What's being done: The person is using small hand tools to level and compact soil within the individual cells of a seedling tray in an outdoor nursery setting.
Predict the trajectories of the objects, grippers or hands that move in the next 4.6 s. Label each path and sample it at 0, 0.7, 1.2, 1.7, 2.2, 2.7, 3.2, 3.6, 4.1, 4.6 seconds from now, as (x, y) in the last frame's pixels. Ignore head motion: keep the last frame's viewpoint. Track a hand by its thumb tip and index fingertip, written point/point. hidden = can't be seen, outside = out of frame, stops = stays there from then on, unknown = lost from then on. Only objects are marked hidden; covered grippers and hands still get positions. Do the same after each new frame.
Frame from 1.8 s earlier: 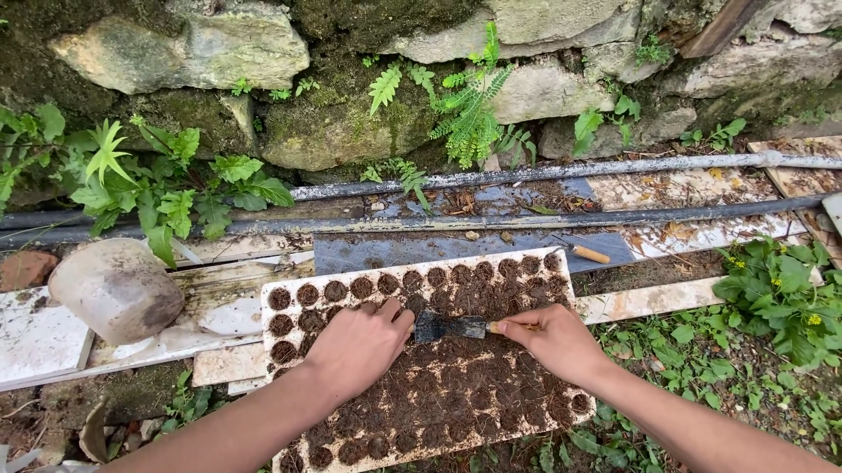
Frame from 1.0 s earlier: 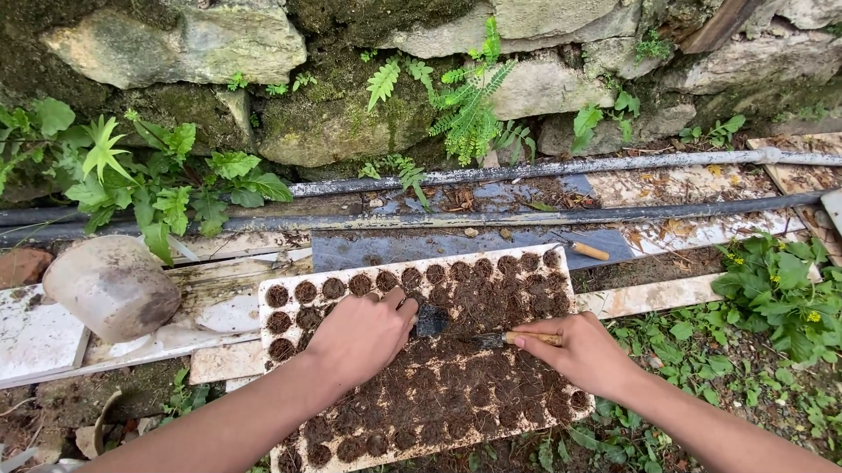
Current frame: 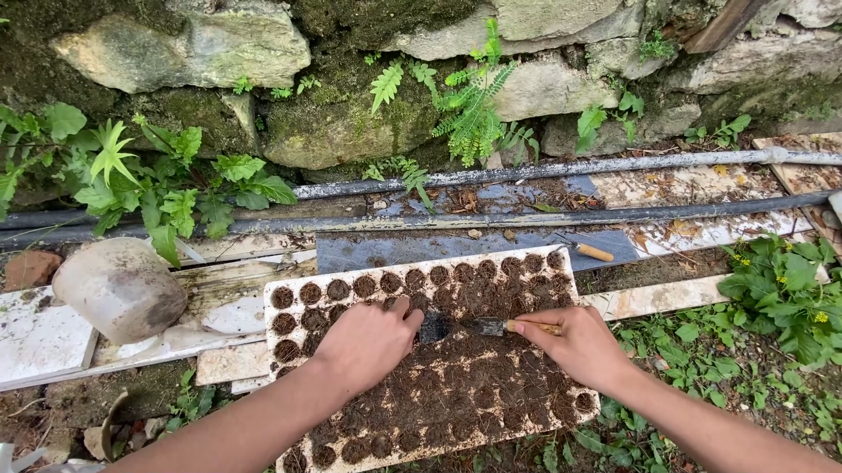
mini trowel with narrow pointed blade and wooden handle: (507, 326) (513, 326) (507, 325) (497, 325) stops
left hand: (387, 330)/(401, 320) (388, 329)/(403, 325) (390, 326)/(401, 317) (396, 323)/(387, 318) (394, 323)/(393, 320) (393, 324)/(393, 318) (395, 328)/(393, 317) (397, 332)/(390, 324) (400, 333)/(383, 335) (400, 333)/(390, 326)

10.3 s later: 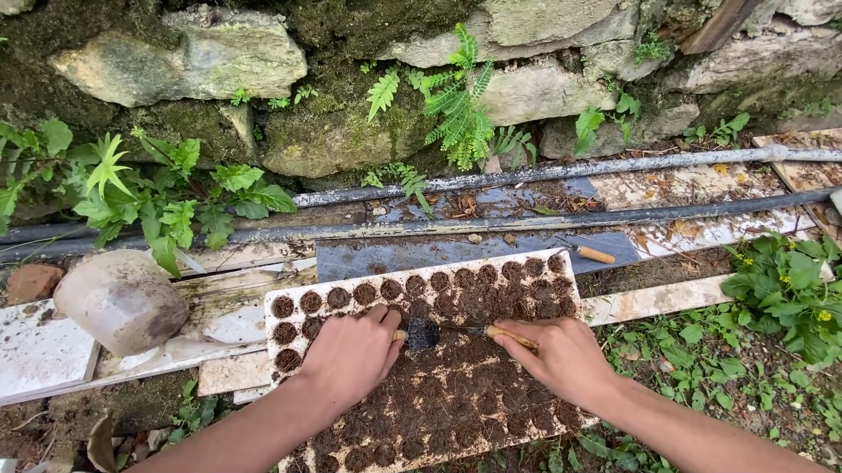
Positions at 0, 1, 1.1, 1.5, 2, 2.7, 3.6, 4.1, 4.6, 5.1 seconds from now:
mini spade with wide black blade and wooden handle: (408, 335) (417, 327) (419, 327) (410, 324) (403, 319) (407, 326) (449, 309) (454, 306) stops
mini trowel with narrow pointed blade and wooden handle: (488, 331) (492, 336) (493, 338) (490, 336) (493, 335) (514, 327) (539, 313) (534, 313) (535, 324) (535, 320)
left hand: (395, 337)/(383, 334) (405, 325)/(394, 327) (404, 325)/(399, 323) (396, 326)/(390, 314) (388, 322)/(379, 317) (394, 330)/(383, 316) (408, 312)/(435, 294) (414, 307)/(433, 293) (420, 307)/(424, 308) (420, 316)/(430, 302)
right hand: (495, 338)/(497, 325) (501, 344)/(501, 332) (501, 342)/(500, 335) (502, 338)/(497, 336) (507, 334)/(501, 336) (532, 332)/(524, 326) (552, 318)/(551, 312) (551, 316)/(542, 314) (547, 344)/(542, 316) (547, 343)/(543, 315)

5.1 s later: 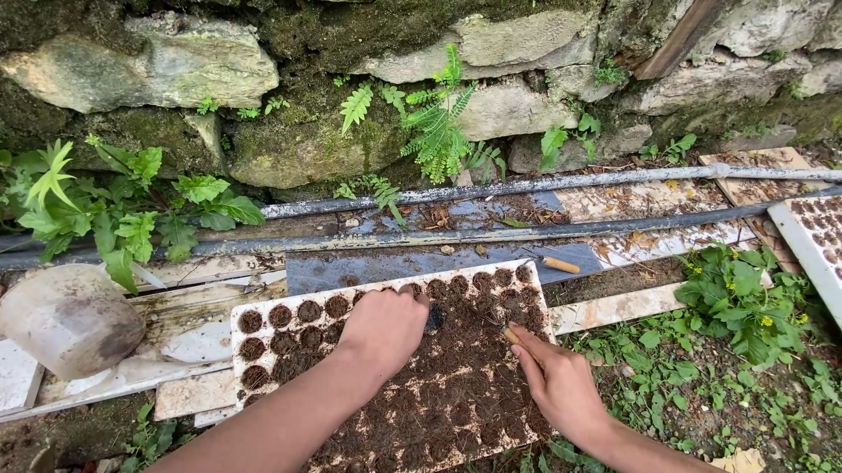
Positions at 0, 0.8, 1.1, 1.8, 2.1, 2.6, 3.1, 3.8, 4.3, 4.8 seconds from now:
mini spade with wide black blade and wooden handle: (432, 318) (432, 319) (432, 318) (433, 316) (433, 316) (429, 319) (429, 316) (418, 315) (333, 422) (316, 466)
mini trowel with narrow pointed blade and wooden handle: (507, 331) (502, 320) (502, 317) (506, 312) (508, 316) (515, 315) (515, 305) (506, 311) (493, 415) (490, 450)
left hand: (394, 330)/(404, 315) (392, 325)/(401, 315) (387, 325)/(402, 312) (406, 323)/(402, 323) (405, 323)/(402, 323) (401, 323)/(401, 321) (403, 323)/(400, 323) (384, 320)/(399, 303) (315, 428)/(311, 418) outside/(297, 462)
right hand: (518, 353)/(515, 326) (515, 341)/(505, 311) (517, 335)/(507, 311) (518, 310)/(516, 312) (516, 310)/(518, 319) (525, 311)/(521, 311) (528, 307)/(526, 310) (518, 309)/(515, 308) (516, 434)/(509, 414) (512, 460)/(509, 448)

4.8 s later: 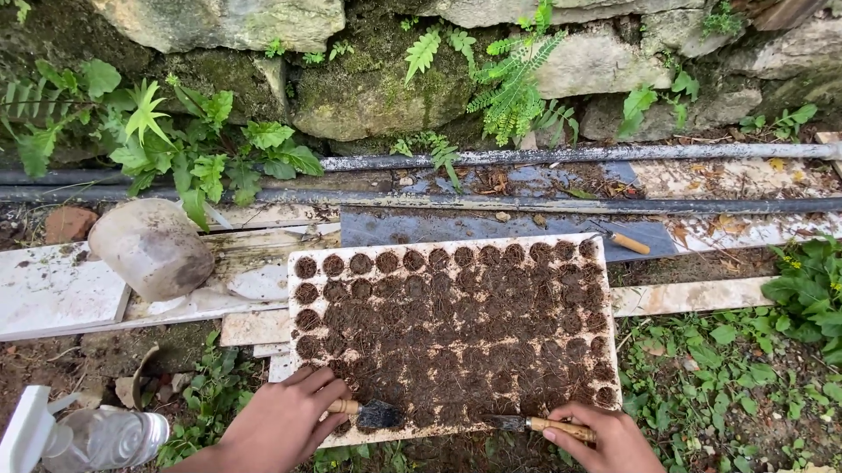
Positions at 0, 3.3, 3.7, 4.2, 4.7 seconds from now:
mini spade with wide black blade and wooden handle: (358, 410) (287, 449) (281, 446) (336, 401) (373, 372)
mini trowel with narrow pointed blade and wooden handle: (529, 423) (640, 409) (630, 406) (496, 376) (497, 373)
left hand: (341, 418)/(341, 404) (234, 448)/(217, 452) (262, 463)/(247, 454) (321, 417)/(304, 405) (364, 386)/(354, 381)
right hand: (552, 437)/(549, 425) (646, 410)/(676, 440) (642, 422)/(675, 435) (533, 398)/(531, 381) (527, 405)/(530, 389)

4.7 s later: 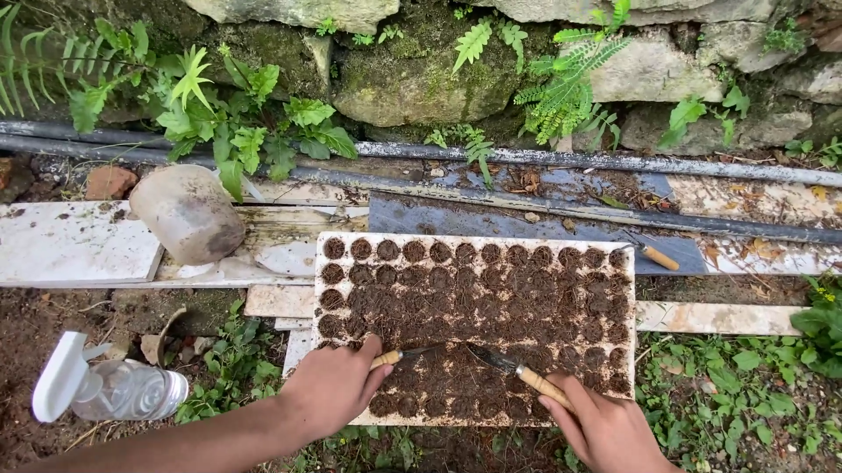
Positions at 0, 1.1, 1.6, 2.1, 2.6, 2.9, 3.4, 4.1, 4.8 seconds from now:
mini spade with wide black blade and wooden handle: (400, 355) (435, 348) (432, 342) (438, 348) (432, 348) (437, 347) stops
mini trowel with narrow pointed blade and wooden handle: (520, 372) (512, 365) (507, 369) (508, 363) (512, 365) (511, 365) (499, 355) stops
left hand: (391, 367)/(380, 361) (358, 366)/(435, 338) (354, 360)/(434, 331) (361, 364)/(437, 340) (364, 364)/(433, 340) (364, 364)/(436, 341) (369, 358)/(443, 337) (372, 352)/(443, 332) (376, 355)/(442, 337)
right hand: (548, 407)/(551, 391) (537, 403)/(517, 370) (533, 404)/(512, 370) (537, 397)/(515, 364) (542, 397)/(519, 367) (546, 390)/(518, 367) (533, 383)/(509, 360) stops

